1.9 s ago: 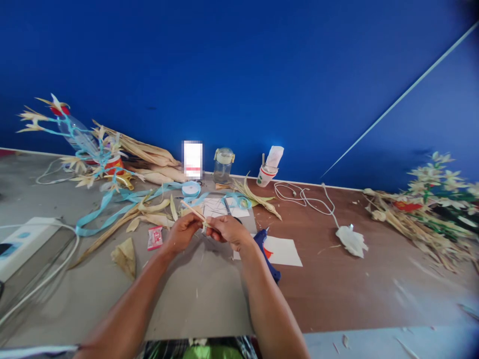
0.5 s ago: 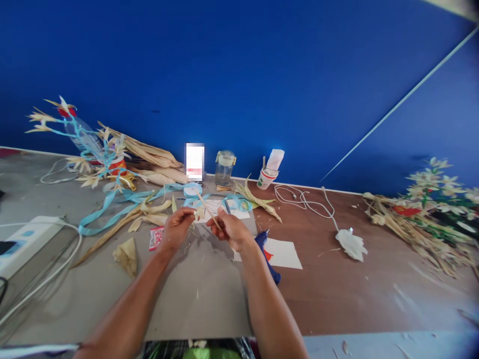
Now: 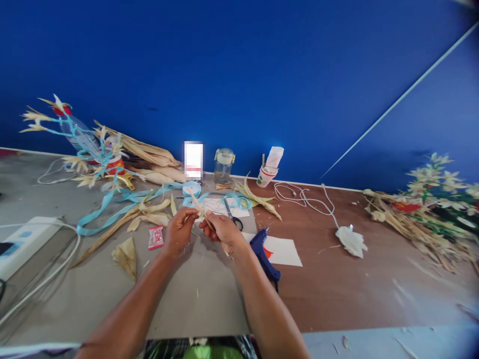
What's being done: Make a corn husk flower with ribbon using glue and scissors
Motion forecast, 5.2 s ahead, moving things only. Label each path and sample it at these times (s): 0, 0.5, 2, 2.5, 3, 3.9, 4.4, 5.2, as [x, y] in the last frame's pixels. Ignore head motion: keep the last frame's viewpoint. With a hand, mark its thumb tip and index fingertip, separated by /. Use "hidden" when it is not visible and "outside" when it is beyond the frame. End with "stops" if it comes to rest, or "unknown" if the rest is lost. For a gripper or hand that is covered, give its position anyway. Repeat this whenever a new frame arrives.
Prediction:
small corn husk flower: [201, 214] [202, 214] [202, 217] [204, 223] [202, 228] [202, 230] [195, 217] [203, 217]
thin wooden stick: [210, 224] [209, 227] [205, 217] [207, 223] [207, 226] [211, 230] [217, 214] [207, 215]
left hand: [196, 214]/[199, 215] [197, 216]/[199, 216] [203, 220]/[202, 222] [205, 223]/[205, 224] [205, 227]/[205, 230] [202, 229]/[202, 232] [199, 221]/[197, 221] [200, 218]/[200, 216]
right hand: [205, 208]/[202, 227] [202, 211]/[201, 230] [204, 213]/[206, 231] [206, 215]/[210, 236] [204, 217]/[210, 236] [203, 218]/[210, 237] [215, 207]/[209, 214] [210, 209]/[214, 228]

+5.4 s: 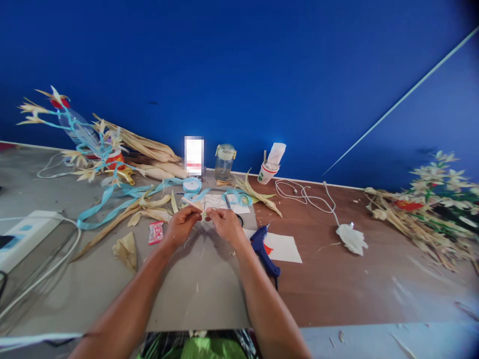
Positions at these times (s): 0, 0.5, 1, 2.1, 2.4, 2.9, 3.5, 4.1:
thin wooden stick: [207, 213] [208, 219] [210, 221] [218, 207] [214, 206] [207, 214] [208, 217] [209, 221]
left hand: [201, 215]/[202, 214] [204, 220]/[205, 219] [203, 221]/[204, 220] stops
right hand: [207, 208]/[209, 225] [206, 211]/[210, 229] [207, 211]/[212, 230] [217, 202]/[211, 210] [212, 206]/[209, 213] [209, 208]/[210, 224] [207, 208]/[209, 229] [206, 210]/[211, 233]

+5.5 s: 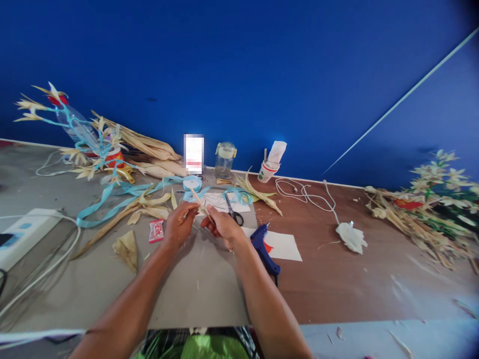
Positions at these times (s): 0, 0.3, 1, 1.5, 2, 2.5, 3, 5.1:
small corn husk flower: [201, 208] [202, 209] [203, 212] [193, 210] [201, 214] [204, 221] [205, 225] [204, 211]
thin wooden stick: [210, 218] [211, 220] [212, 221] [221, 210] [212, 205] [209, 219] [211, 226] [212, 220]
left hand: [196, 209]/[201, 208] [196, 209]/[201, 209] [196, 212]/[198, 213] [194, 210]/[195, 213] [200, 218]/[204, 221] [205, 223]/[206, 230] [206, 225]/[207, 231] [201, 211]/[201, 211]
right hand: [208, 204]/[203, 226] [206, 206]/[207, 227] [208, 207]/[216, 229] [219, 199]/[215, 216] [216, 207]/[209, 209] [208, 210]/[220, 227] [206, 217]/[215, 234] [207, 205]/[205, 223]

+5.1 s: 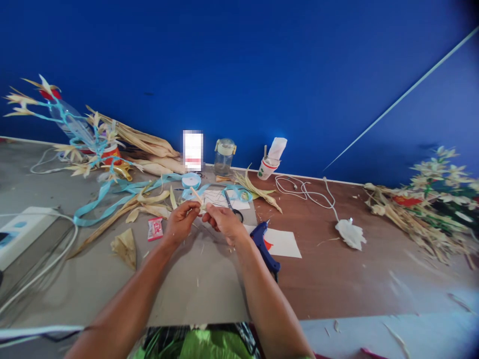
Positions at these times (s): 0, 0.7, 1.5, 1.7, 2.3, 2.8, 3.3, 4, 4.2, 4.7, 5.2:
small corn husk flower: [203, 208] [203, 211] [198, 207] [202, 211] [202, 214] [192, 204] [194, 200] [204, 204] [205, 205] [205, 205] [198, 200]
thin wooden stick: [212, 217] [213, 220] [215, 218] [213, 217] [213, 221] [221, 213] [214, 218] hidden hidden hidden hidden
left hand: [200, 208]/[201, 208] [199, 210]/[201, 211] [195, 207]/[195, 207] [197, 209]/[198, 209] [200, 211]/[200, 212] [192, 204]/[189, 203] [193, 204]/[189, 202] [204, 211]/[204, 207] [205, 212]/[206, 211] [206, 213]/[206, 211] [195, 204]/[192, 204]
right hand: [206, 202]/[205, 221] [205, 205]/[211, 225] [215, 195]/[211, 221] [206, 201]/[206, 225] [205, 207]/[210, 229] [221, 195]/[215, 211] [211, 210]/[209, 208] [204, 208]/[204, 206] stops

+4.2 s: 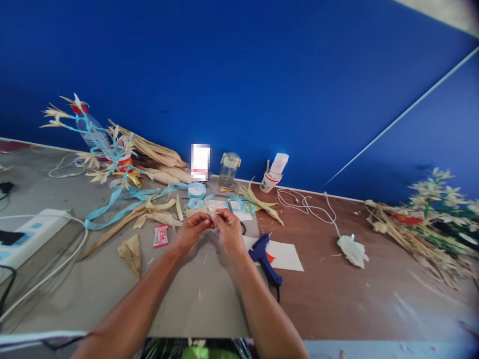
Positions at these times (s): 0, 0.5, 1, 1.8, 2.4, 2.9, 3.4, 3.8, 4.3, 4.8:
small corn husk flower: [212, 214] [211, 214] [205, 209] [181, 201] [174, 195] [177, 197] [164, 192] [161, 195] hidden hidden
narrow pale corn husk piece: [179, 207] [179, 207] [179, 207] [179, 207] [179, 207] [179, 207] [179, 207] [176, 203] [193, 198] [198, 204]
left hand: [211, 221]/[212, 220] [212, 222]/[212, 220] [202, 213]/[199, 213] [186, 206]/[186, 204] [178, 203]/[177, 202] [183, 204]/[181, 203] [171, 200]/[169, 199] [168, 200]/[169, 202] unknown
right hand: [212, 215]/[212, 214] [212, 218]/[210, 216] [214, 217]/[212, 213] [212, 205]/[208, 203] [203, 209]/[198, 205] [213, 206]/[208, 208] [192, 215]/[187, 215] [179, 210]/[184, 211] [196, 202]/[192, 204] [200, 214]/[200, 215]

